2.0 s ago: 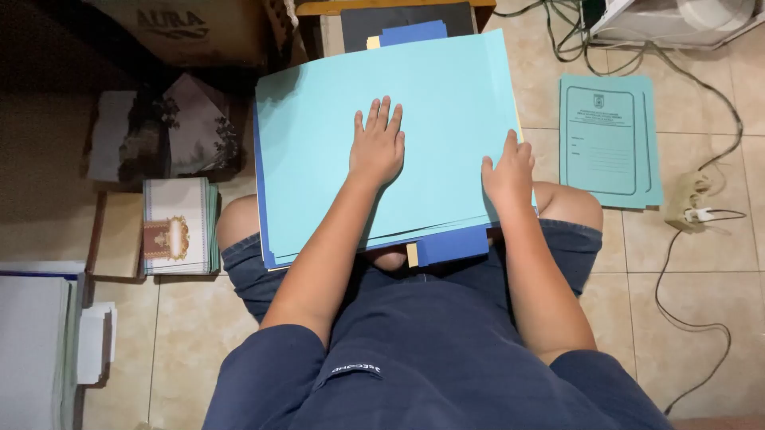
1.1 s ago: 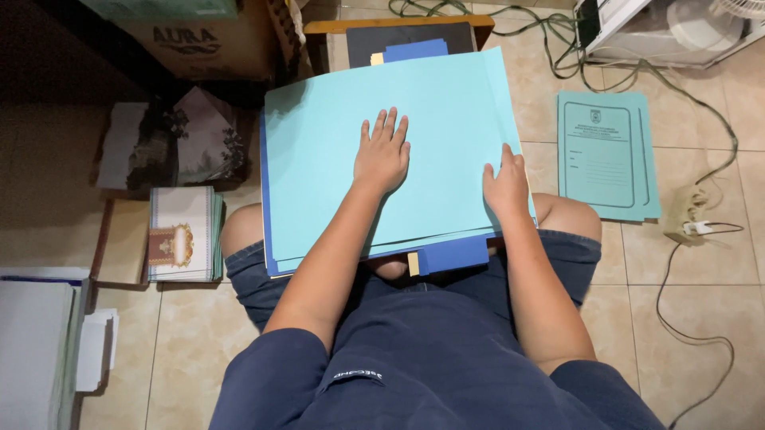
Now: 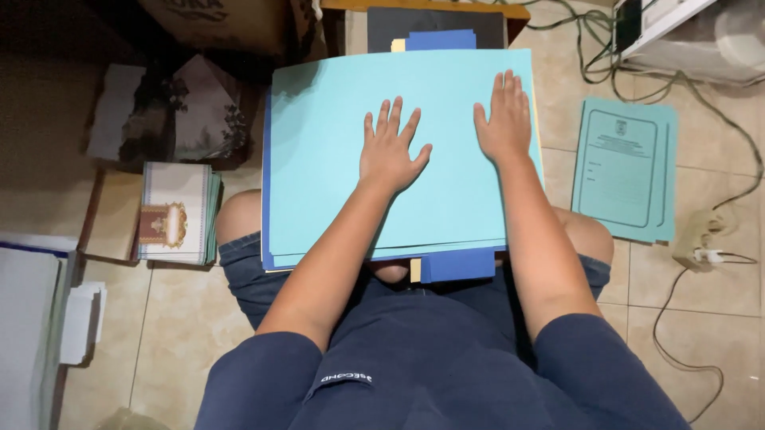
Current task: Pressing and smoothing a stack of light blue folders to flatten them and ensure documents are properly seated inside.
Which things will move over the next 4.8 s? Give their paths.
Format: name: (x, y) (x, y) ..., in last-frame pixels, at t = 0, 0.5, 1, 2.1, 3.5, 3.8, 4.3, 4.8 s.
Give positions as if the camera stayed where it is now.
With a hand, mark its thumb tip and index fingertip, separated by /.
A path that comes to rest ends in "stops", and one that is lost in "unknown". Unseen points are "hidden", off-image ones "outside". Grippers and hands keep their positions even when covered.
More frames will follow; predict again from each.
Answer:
left hand: (426, 146)/(413, 109) (426, 138)/(398, 101) (417, 139)/(392, 104) (405, 73)/(386, 46) (402, 142)/(391, 110) (405, 140)/(395, 107) (399, 139)/(386, 107) (399, 139)/(386, 108)
right hand: (481, 105)/(503, 76) (496, 179)/(516, 149) (483, 79)/(502, 52) (473, 144)/(508, 116) (470, 95)/(502, 74) (489, 176)/(510, 146) (463, 58)/(497, 39) (422, 82)/(431, 48)

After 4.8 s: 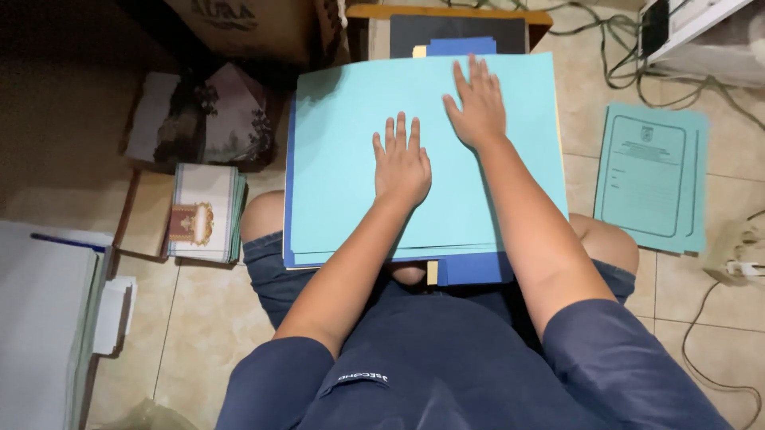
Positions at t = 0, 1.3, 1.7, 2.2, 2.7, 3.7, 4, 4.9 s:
left hand: (422, 152)/(411, 121) (436, 218)/(428, 184) (423, 103)/(405, 74) (432, 102)/(415, 71) (432, 109)/(417, 80) (448, 186)/(443, 154) (440, 153)/(430, 120) (443, 193)/(438, 161)
right hand: (447, 95)/(458, 62) (506, 132)/(538, 112) (509, 133)/(545, 108) (506, 85)/(537, 57) (463, 198)/(493, 163) (498, 140)/(531, 115) (496, 140)/(532, 115) (491, 141)/(524, 117)

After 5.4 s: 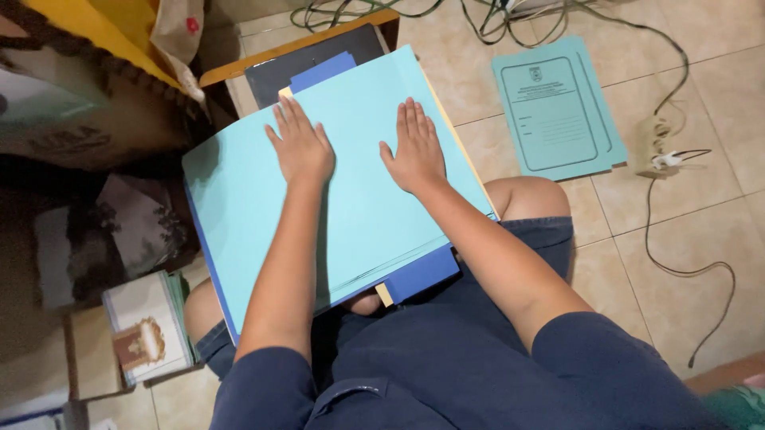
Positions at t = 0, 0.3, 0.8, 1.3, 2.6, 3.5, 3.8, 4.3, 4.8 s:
light blue paper folder: (337, 191) (335, 184) (339, 184) (269, 208) stops
light blue paper folder: (550, 113) (550, 113) (550, 113) (550, 112) (450, 118) (366, 160) (364, 162) (362, 162) (356, 166)
left hand: (321, 127)/(298, 106) (366, 214)/(352, 185) (336, 164)/(318, 141) (330, 166)/(315, 143) (326, 176)/(314, 153) (326, 176)/(306, 153) (329, 177)/(307, 153) stops
right hand: (383, 144)/(404, 109) (380, 140)/(400, 103) (451, 168)/(449, 155) (516, 163)/(537, 142) (501, 128)/(522, 121) (443, 164)/(442, 130) (437, 165)/(437, 132) (438, 168)/(442, 143) (425, 169)/(416, 158)

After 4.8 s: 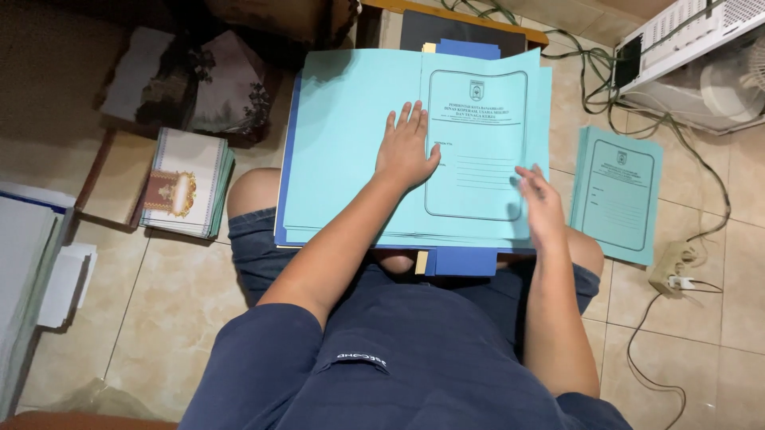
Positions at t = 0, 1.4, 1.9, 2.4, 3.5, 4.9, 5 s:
light blue paper folder: (475, 143) (452, 158) (449, 155) (437, 163) (433, 153) (444, 155) (445, 155)
left hand: (437, 146)/(424, 114) (404, 151)/(391, 124) (436, 138)/(428, 107) (435, 174)/(426, 146) (438, 165)/(435, 136) (452, 92)/(440, 62) (453, 95)/(441, 64)
right hand: (523, 180)/(517, 167) (464, 174)/(452, 147) (475, 170)/(468, 147) (474, 180)/(479, 170) (466, 175)/(476, 157) (476, 180)/(490, 160) (477, 180)/(491, 159)

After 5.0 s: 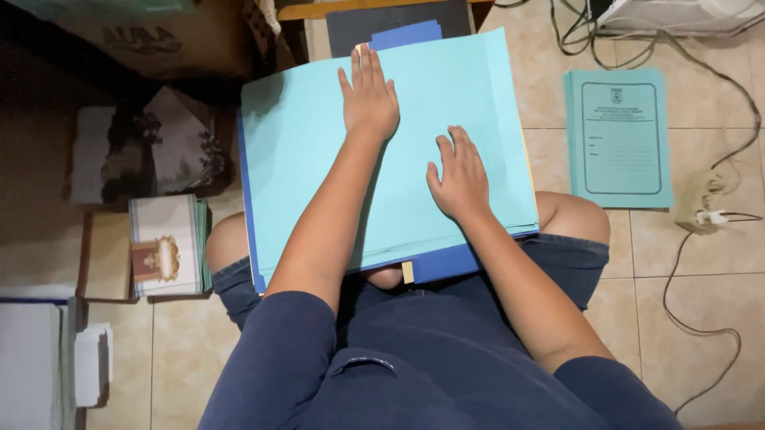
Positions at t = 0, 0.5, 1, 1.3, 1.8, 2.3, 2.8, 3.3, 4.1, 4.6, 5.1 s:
light blue paper folder: (385, 153) (382, 145) (378, 155) (376, 155) (376, 149) stops
left hand: (389, 82)/(368, 53) (399, 191)/(392, 160) (373, 76)/(352, 51) (384, 129)/(365, 99) (387, 130)/(369, 100) (386, 129)/(371, 98) (386, 129)/(377, 100) (406, 136)/(383, 102) (405, 135)/(375, 96) (405, 132)/(378, 98) (406, 134)/(382, 99)
right hand: (434, 164)/(443, 139) (423, 163)/(431, 141) (421, 170)/(433, 143) (416, 170)/(430, 143) (483, 174)/(494, 145) (483, 198)/(495, 159) (506, 216)/(490, 194) (446, 124)/(472, 90) (447, 101)/(465, 62) (447, 94)/(469, 61) (452, 143)/(472, 109)

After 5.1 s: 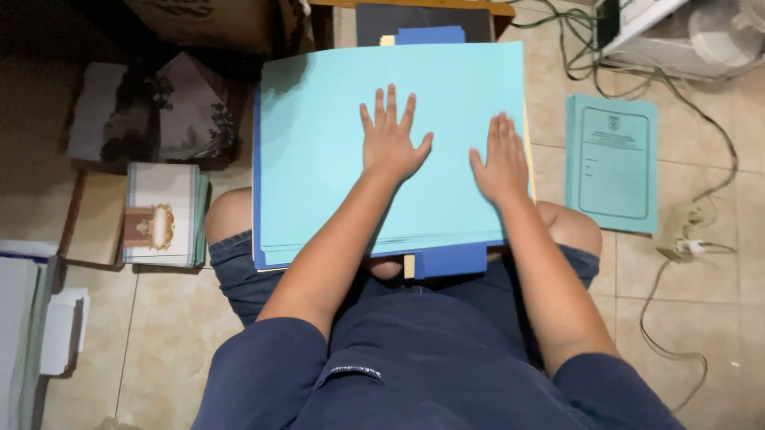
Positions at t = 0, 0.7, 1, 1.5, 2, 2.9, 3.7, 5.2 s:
right hand: (472, 150)/(495, 120) (474, 151)/(497, 117) (475, 176)/(498, 145) (469, 76)/(487, 47) (485, 186)/(507, 157) (482, 151)/(506, 122) (476, 79)/(495, 55) (477, 128)/(501, 99)

